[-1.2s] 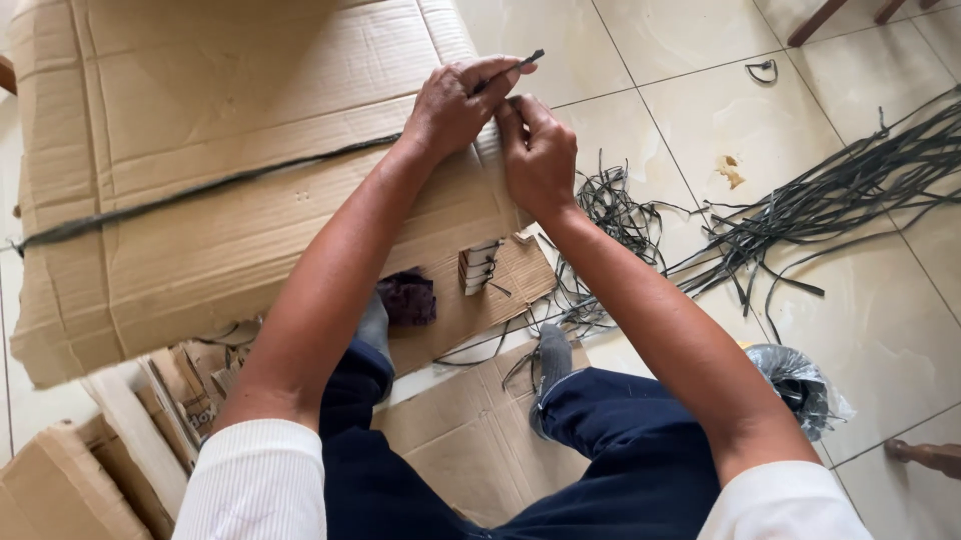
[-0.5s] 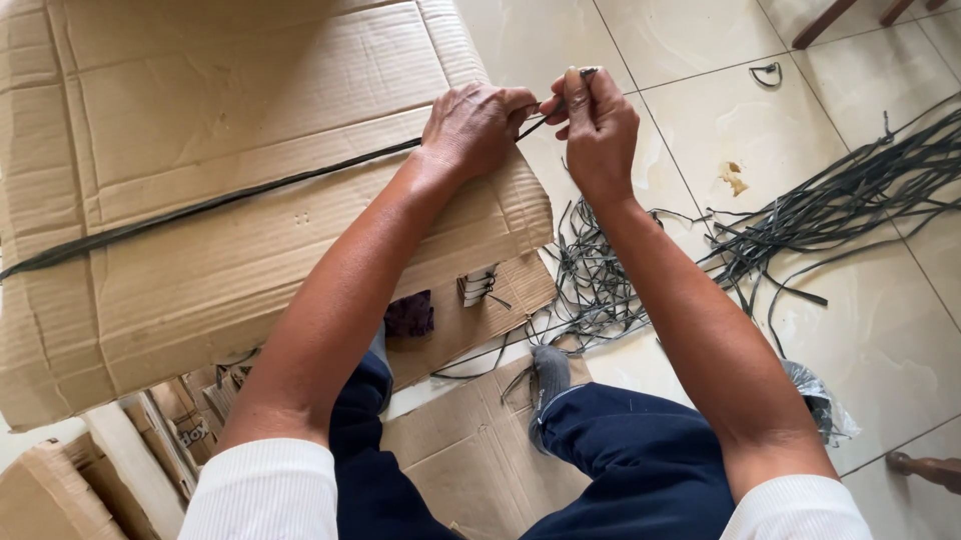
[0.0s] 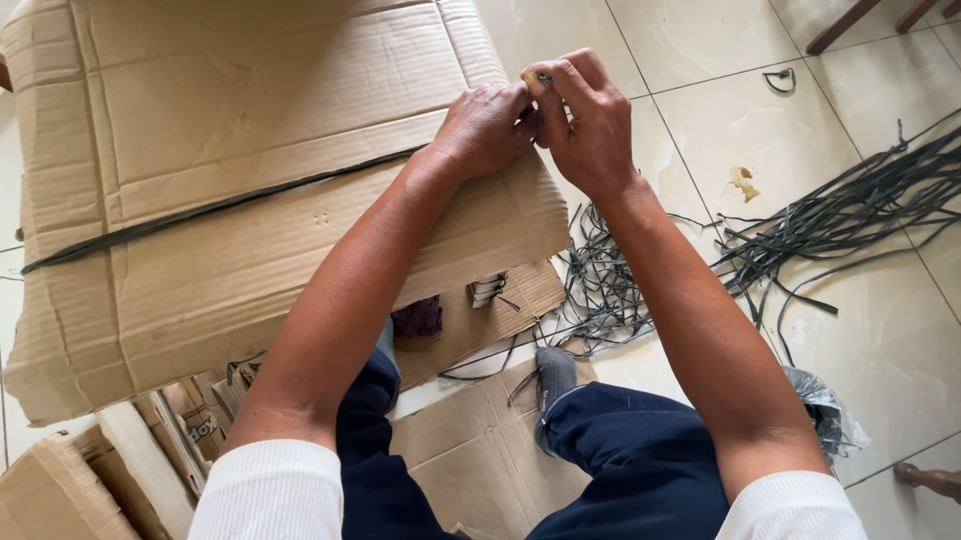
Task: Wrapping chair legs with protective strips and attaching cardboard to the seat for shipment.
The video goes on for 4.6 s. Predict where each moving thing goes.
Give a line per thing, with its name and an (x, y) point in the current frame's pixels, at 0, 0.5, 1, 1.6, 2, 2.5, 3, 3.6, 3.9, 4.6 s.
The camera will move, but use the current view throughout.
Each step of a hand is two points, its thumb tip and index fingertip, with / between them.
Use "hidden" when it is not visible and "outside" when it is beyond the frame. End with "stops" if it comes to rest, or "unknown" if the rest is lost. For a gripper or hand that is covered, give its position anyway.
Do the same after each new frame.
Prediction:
black tying strip: (308, 180) (303, 181) (291, 178) (289, 188) (296, 190) (298, 190) (299, 192) (298, 199) stops
left hand: (540, 122)/(538, 119) (533, 126)/(538, 67) (514, 116)/(529, 68) (526, 119)/(515, 118) (525, 127)/(519, 119) (510, 123)/(513, 108) (510, 122)/(516, 96) (521, 117)/(511, 109) (511, 108)/(497, 104) (516, 130)/(517, 119)
right hand: (535, 79)/(532, 72) (528, 89)/(535, 88) (543, 73)/(544, 78) (543, 70)/(546, 73) (514, 96)/(516, 92) (520, 88)/(535, 103) (526, 89)/(522, 116) (527, 102)/(532, 104) (522, 123)/(533, 118) (502, 131)/(507, 125)

